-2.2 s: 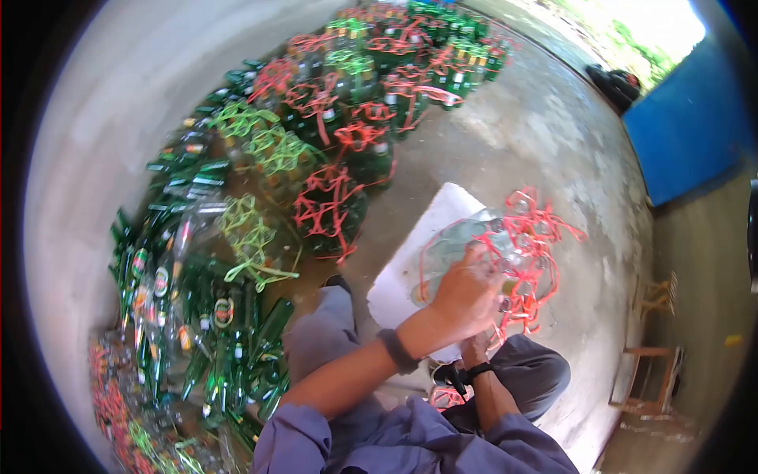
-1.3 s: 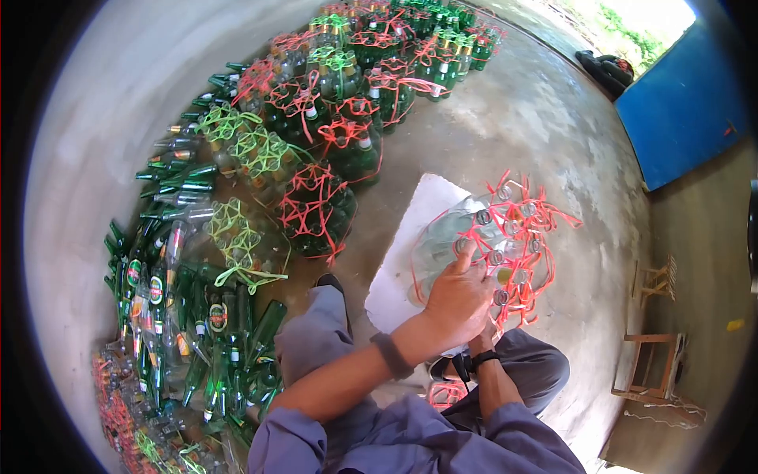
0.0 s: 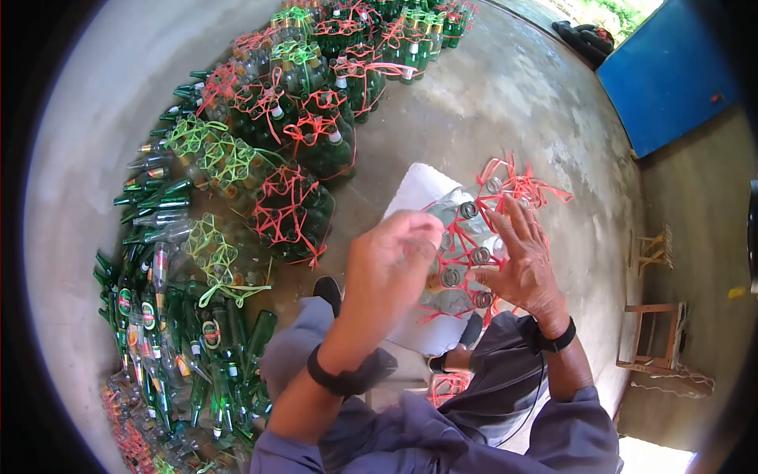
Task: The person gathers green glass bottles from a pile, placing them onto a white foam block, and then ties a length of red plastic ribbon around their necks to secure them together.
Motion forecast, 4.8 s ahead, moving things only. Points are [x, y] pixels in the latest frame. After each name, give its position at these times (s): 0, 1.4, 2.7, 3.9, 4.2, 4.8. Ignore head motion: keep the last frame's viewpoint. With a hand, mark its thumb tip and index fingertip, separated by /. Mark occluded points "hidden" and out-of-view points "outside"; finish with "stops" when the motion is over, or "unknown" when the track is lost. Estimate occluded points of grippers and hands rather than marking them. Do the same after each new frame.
bundle of clear glass bottles tied with red ribbon: [462, 251] [416, 227] [417, 210] [384, 183] [387, 185] [395, 191]
left hand: [436, 233]/[440, 226] [475, 253]/[466, 247] [458, 213]/[455, 205] [430, 176]/[424, 174] [439, 191]/[433, 186] [443, 204]/[439, 194]
right hand: [480, 265]/[500, 211] [459, 256]/[466, 218] [460, 256]/[458, 229] [429, 213]/[425, 188] [428, 224]/[427, 194] [437, 234]/[435, 201]

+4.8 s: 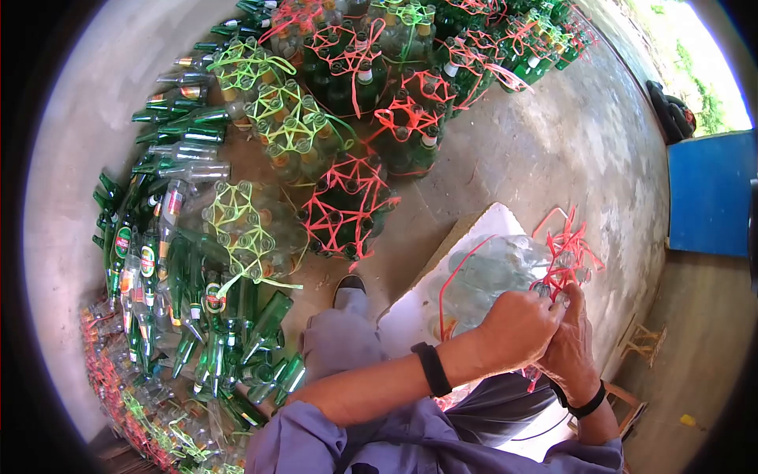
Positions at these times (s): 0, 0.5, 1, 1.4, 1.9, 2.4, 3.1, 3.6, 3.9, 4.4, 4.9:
bundle of clear glass bottles tied with red ribbon: [500, 278] [499, 277] [501, 274] [511, 258] [539, 169] [502, 141] [488, 155] [497, 138] [498, 136] stops
left hand: [545, 329]/[547, 318] [553, 319]/[557, 302] [551, 318]/[550, 311] [550, 292]/[549, 284] [535, 233]/[533, 225] [548, 274]/[545, 264] [546, 268]/[541, 261] [550, 268]/[548, 260] [549, 274]/[544, 270] [555, 317]/[550, 311] [556, 390]/[552, 386]
right hand: [519, 341]/[533, 307] [516, 339]/[533, 308] [519, 330]/[532, 309] [537, 304]/[550, 293] [581, 162]/[605, 161] [512, 134]/[535, 129] [497, 142]/[517, 146] [508, 125]/[525, 128] [510, 125]/[523, 124] [519, 155]/[529, 137] [538, 207]/[541, 192]

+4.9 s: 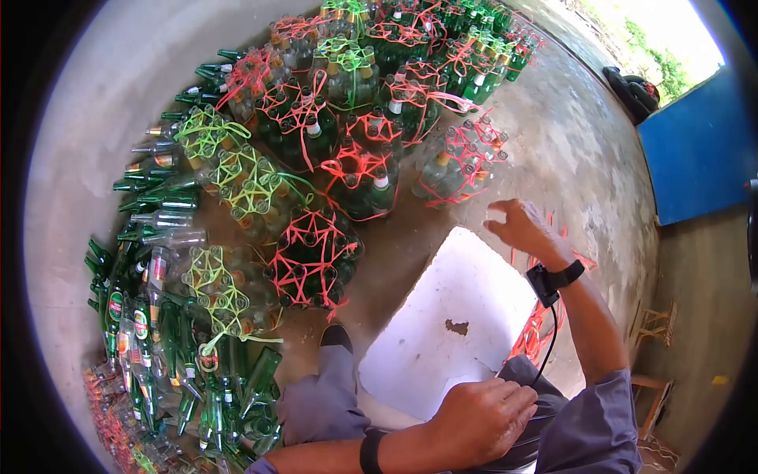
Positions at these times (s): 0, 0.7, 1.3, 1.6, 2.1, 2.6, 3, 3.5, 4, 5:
left hand: [532, 411]/[526, 408] outside [501, 469]/[491, 470] [509, 464]/[500, 464] [481, 463]/[458, 456] [470, 442]/[462, 434] [420, 445]/[416, 439] [385, 442]/[390, 439] [376, 454]/[389, 446] outside
right hand: [492, 224]/[495, 208] [547, 358]/[553, 328] [511, 455]/[519, 438] [501, 447]/[512, 432] [501, 450]/[513, 434] outside outside outside outside outside

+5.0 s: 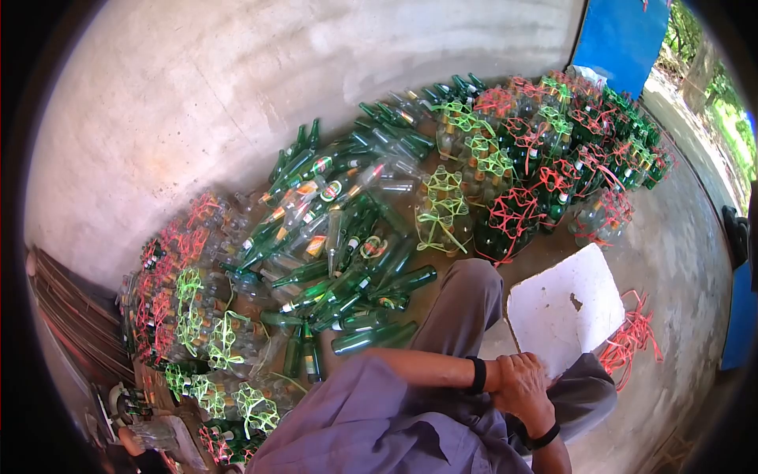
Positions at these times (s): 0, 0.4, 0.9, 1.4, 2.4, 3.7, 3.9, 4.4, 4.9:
left hand: [487, 382]/[495, 370] [496, 367]/[499, 352] [521, 398]/[542, 384] [524, 385]/[535, 374] [520, 389]/[534, 380] [506, 400]/[521, 397] [507, 402]/[523, 399] [524, 394]/[538, 387] [515, 329]/[524, 319]
right hand: [498, 387]/[503, 368] [505, 382]/[505, 360] [503, 381]/[503, 357] [502, 377]/[503, 352] [500, 376]/[501, 352] [498, 374]/[500, 354] [499, 376]/[500, 355] [496, 377]/[497, 353] [542, 367]/[573, 323]

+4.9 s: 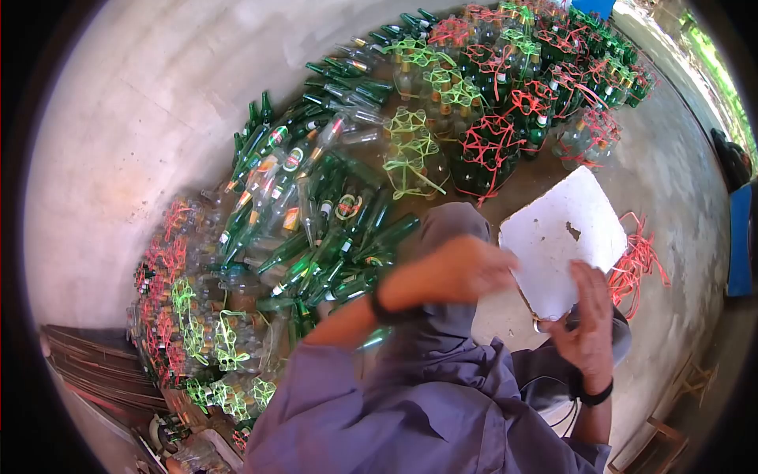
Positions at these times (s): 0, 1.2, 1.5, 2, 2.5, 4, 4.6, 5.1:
green glass bottle: [393, 235] [396, 231] [398, 230] [434, 201] hidden [608, 241] stops
left hand: [506, 283]/[516, 269] [375, 251]/[370, 245] [397, 223]/[390, 223] [446, 192]/[439, 189] [591, 214]/[585, 209] [333, 266]/[326, 252] [313, 286]/[304, 281] [314, 279]/[306, 273]
right hand: [544, 321]/[574, 268] [606, 316]/[615, 305] [606, 318]/[616, 307] [602, 316]/[611, 308] [558, 245]/[581, 211] [625, 227]/[622, 238] [627, 234]/[624, 247] [628, 235]/[623, 248]

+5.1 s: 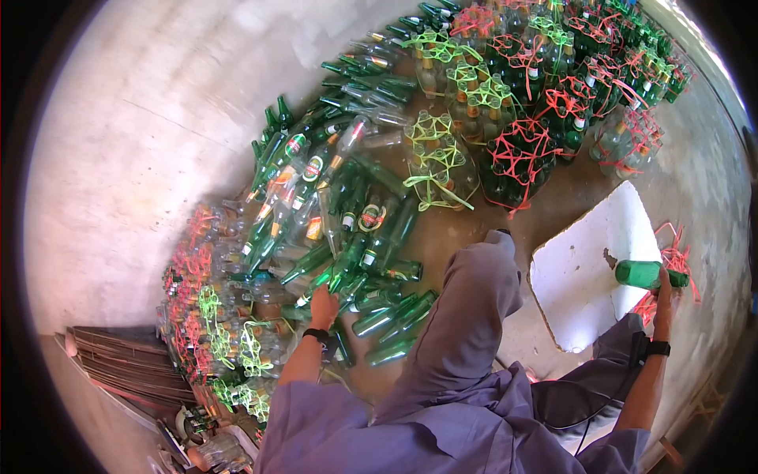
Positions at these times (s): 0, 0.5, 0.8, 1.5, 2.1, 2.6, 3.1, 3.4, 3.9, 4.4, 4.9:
green glass bottle: [644, 275] [649, 278] [648, 277] [649, 277] [653, 275] [656, 269] stops
green glass bottle: [347, 262] [373, 268] [416, 250] [639, 242] [644, 252] [649, 249] [650, 239] stops
left hand: [335, 296]/[328, 289] [331, 259]/[329, 249] [382, 244]/[388, 233] [653, 232]/[659, 229] [663, 260]/[664, 243] [661, 260]/[665, 243] [662, 251]/[665, 229] [659, 247]/[659, 223] [509, 155]/[506, 148] [357, 306]/[348, 295] [365, 286]/[366, 272]
right hand: [665, 268]/[658, 281] [666, 276]/[662, 281] [660, 272]/[660, 278] [660, 275]/[656, 280] [662, 272]/[662, 279] [666, 267]/[665, 276] [669, 260]/[668, 269] [664, 265]/[662, 274] [654, 296]/[663, 288] [648, 299]/[653, 299] [644, 302]/[648, 300]

